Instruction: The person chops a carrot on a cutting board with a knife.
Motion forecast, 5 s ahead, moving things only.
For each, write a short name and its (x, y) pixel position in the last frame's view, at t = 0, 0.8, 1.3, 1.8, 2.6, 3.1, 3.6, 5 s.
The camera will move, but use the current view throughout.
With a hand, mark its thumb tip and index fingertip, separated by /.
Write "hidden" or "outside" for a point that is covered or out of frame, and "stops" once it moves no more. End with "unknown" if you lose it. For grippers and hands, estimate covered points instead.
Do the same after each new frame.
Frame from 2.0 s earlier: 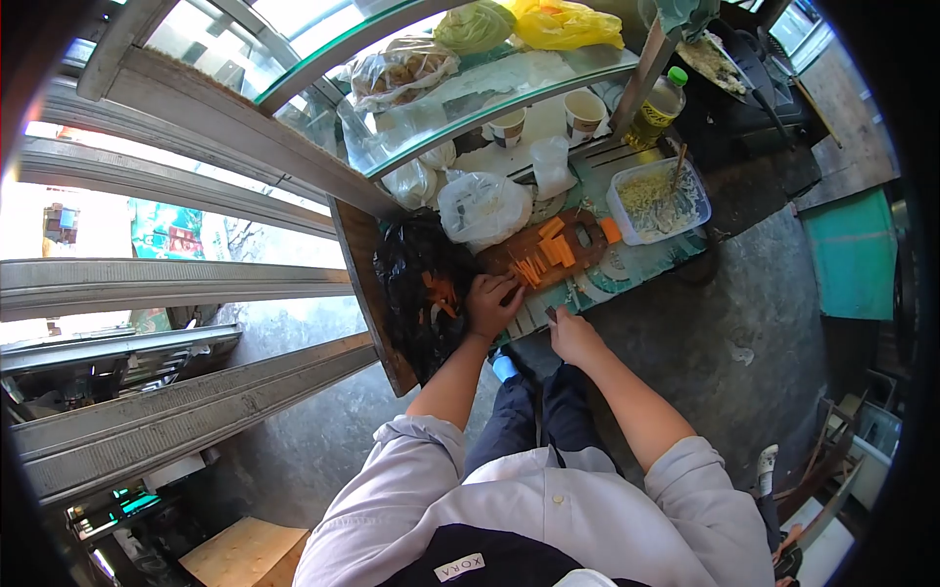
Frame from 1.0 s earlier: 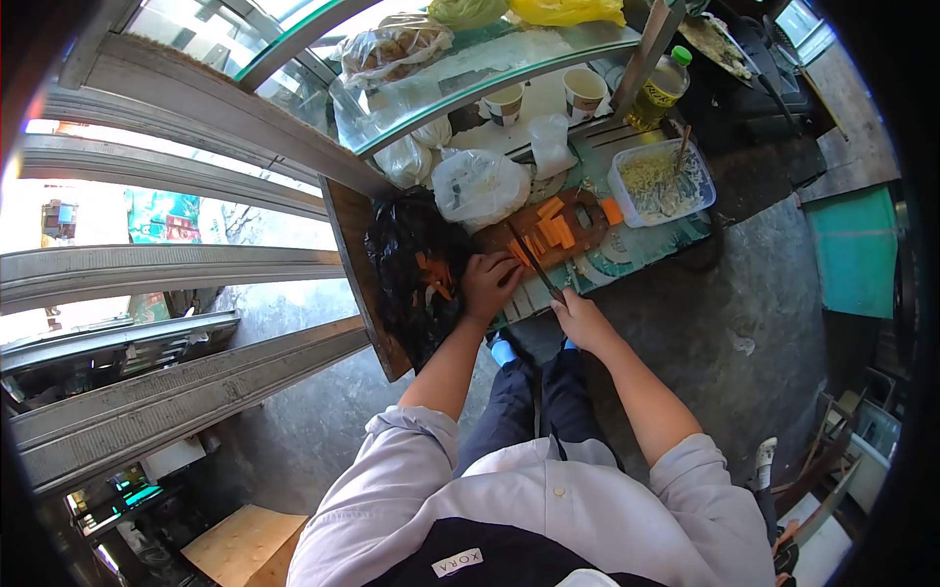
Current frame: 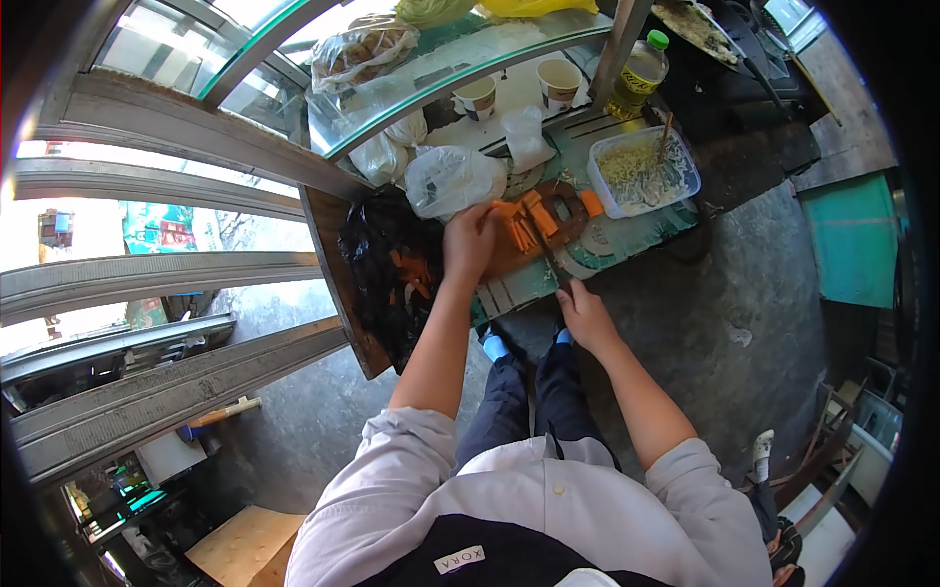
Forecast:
kitchen knife: (545, 248) (521, 253) (521, 256) (523, 258) (526, 263) (528, 268) (522, 265) (524, 274)
carrot slice: (504, 208) (500, 243) stops
left hand: (499, 220)/(494, 209) (507, 257)/(492, 230) (506, 260)/(501, 246) stops
right hand: (560, 292)/(567, 291) (541, 291)/(551, 288) (540, 285)/(550, 280) (546, 293)/(558, 290) (547, 301)/(558, 297) (546, 306)/(557, 302) (539, 296)/(549, 294) (542, 309)/(554, 305)

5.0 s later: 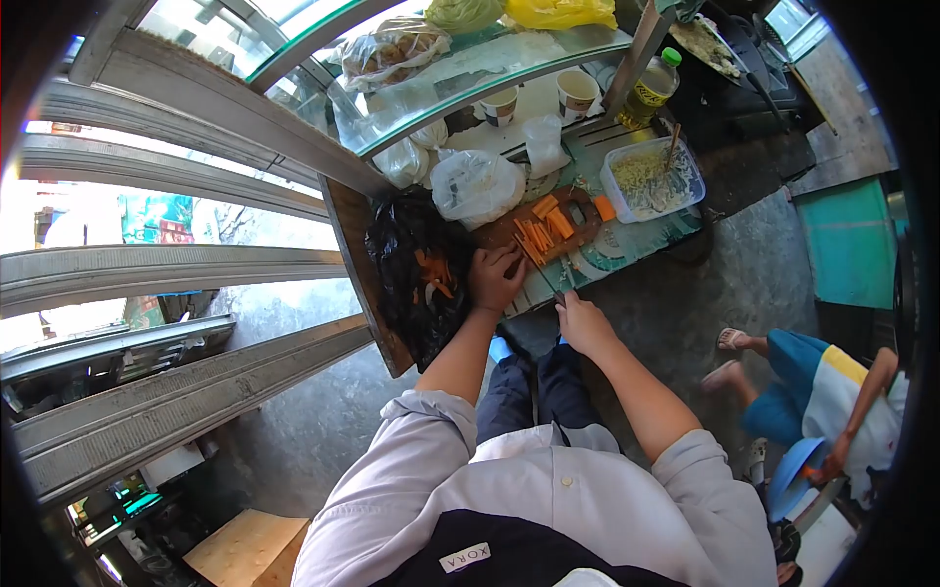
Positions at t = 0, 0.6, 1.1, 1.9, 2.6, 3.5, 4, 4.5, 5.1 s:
kitchen knife: (542, 274) (542, 269) (598, 249) (599, 239) (565, 239) (547, 249) (550, 253) (553, 253) (543, 252)
carrot slice: (560, 223) (560, 223) (560, 223) (554, 220) (507, 237) (516, 248) stops
left hand: (521, 262)/(518, 253) (522, 263)/(520, 255) (525, 252)/(513, 236) (558, 219)/(545, 214) (499, 240)/(497, 238) (528, 253)/(506, 245) stops
right hand: (560, 308)/(571, 305) (560, 304)/(564, 316) (621, 277)/(626, 275) (630, 265)/(637, 263) (593, 274)/(595, 270) (575, 270)/(582, 263) (579, 264)/(585, 256) (586, 272)/(588, 262) (571, 267)/(572, 257)

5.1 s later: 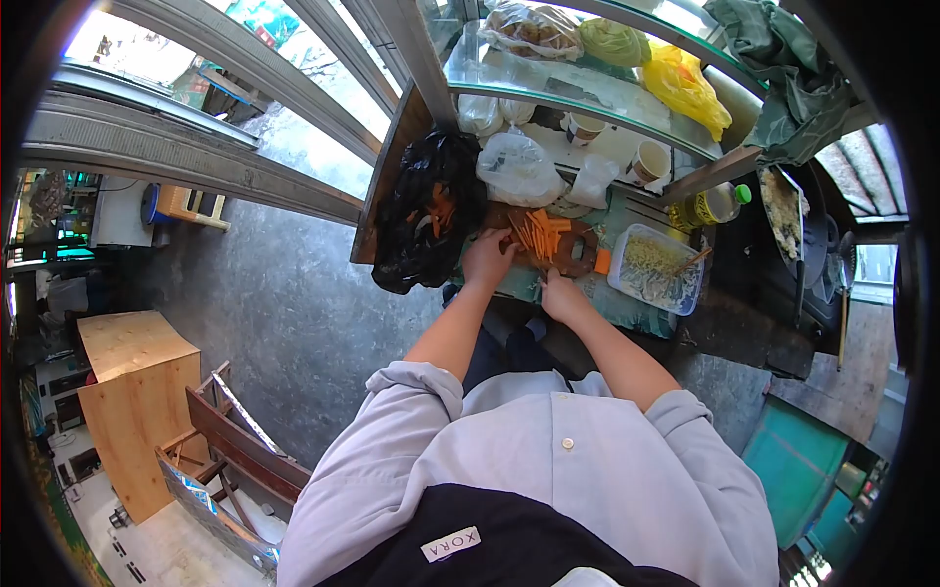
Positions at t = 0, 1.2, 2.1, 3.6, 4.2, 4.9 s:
right hand: (544, 284)/(551, 278) (540, 286)/(549, 282) (539, 298)/(549, 297) (539, 294)/(548, 292) (537, 295)/(546, 291) (534, 298)/(539, 296)

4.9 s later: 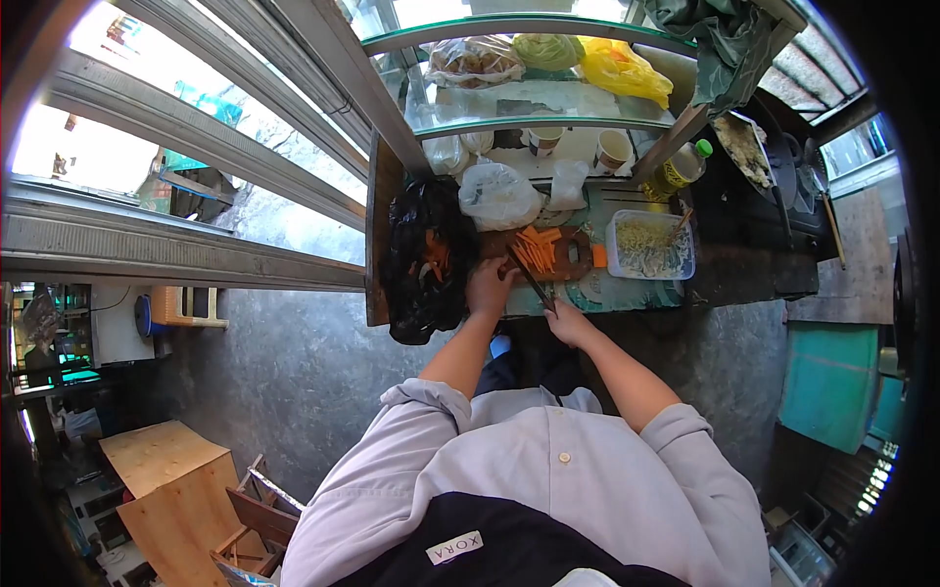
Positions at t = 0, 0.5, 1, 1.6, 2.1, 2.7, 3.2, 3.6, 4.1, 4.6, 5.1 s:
kitchen knife: (530, 279) (576, 284) (585, 287) (529, 288) (531, 284) stops
left hand: (516, 271)/(504, 258) (522, 254)/(518, 245) (532, 235)/(532, 229) (500, 261)/(493, 265) (516, 270)/(504, 252) stops
right hand: (547, 310)/(551, 307) (582, 313)/(589, 312) (593, 322)/(596, 319) (540, 318)/(548, 316) (541, 307)/(549, 302) (543, 306)/(548, 297) (548, 308)/(555, 303) stops

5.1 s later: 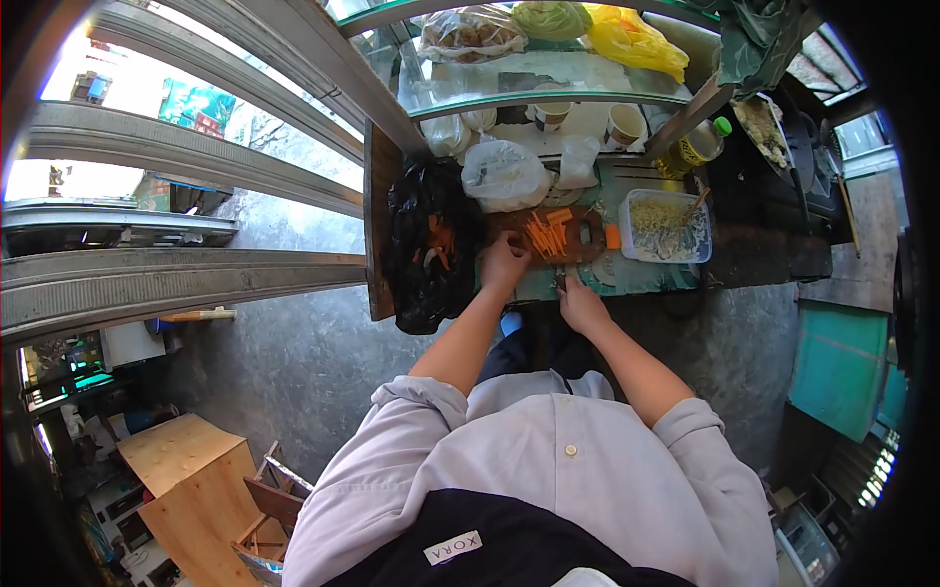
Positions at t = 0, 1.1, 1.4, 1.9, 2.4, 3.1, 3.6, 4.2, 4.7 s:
kitchen knife: (545, 264) (543, 263) (545, 265) (544, 267) (540, 264) (544, 263) (595, 267) (544, 273) (542, 262)
carrot slice: (560, 216) (560, 216) (560, 216) (560, 216) (560, 216) (560, 216) (568, 215) (507, 235) (523, 249)
left hand: (528, 255)/(516, 235) (528, 255)/(516, 236) (527, 256)/(516, 237) (526, 257)/(517, 241) (528, 257)/(520, 244) (526, 253)/(517, 242) (567, 214)/(561, 202) (509, 232)/(500, 232) (525, 260)/(510, 237)
right hand: (562, 290)/(569, 285) (560, 290)/(565, 283) (563, 298)/(569, 292) (558, 296)/(564, 290) (554, 291)/(561, 285) (558, 292)/(563, 285) (597, 299)/(602, 296) (560, 308)/(567, 303) (554, 291)/(562, 285)

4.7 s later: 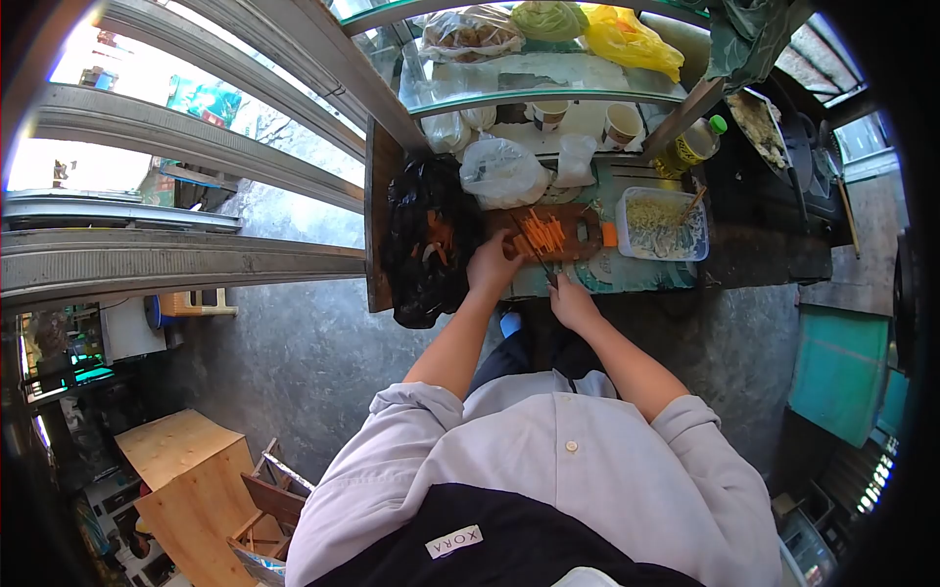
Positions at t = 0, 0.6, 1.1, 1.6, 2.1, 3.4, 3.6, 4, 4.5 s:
left hand: (522, 256)/(508, 233) (524, 262)/(515, 242) (525, 262)/(519, 249) (525, 261)/(520, 245) (522, 262)/(517, 247) (519, 262)/(518, 256) stops

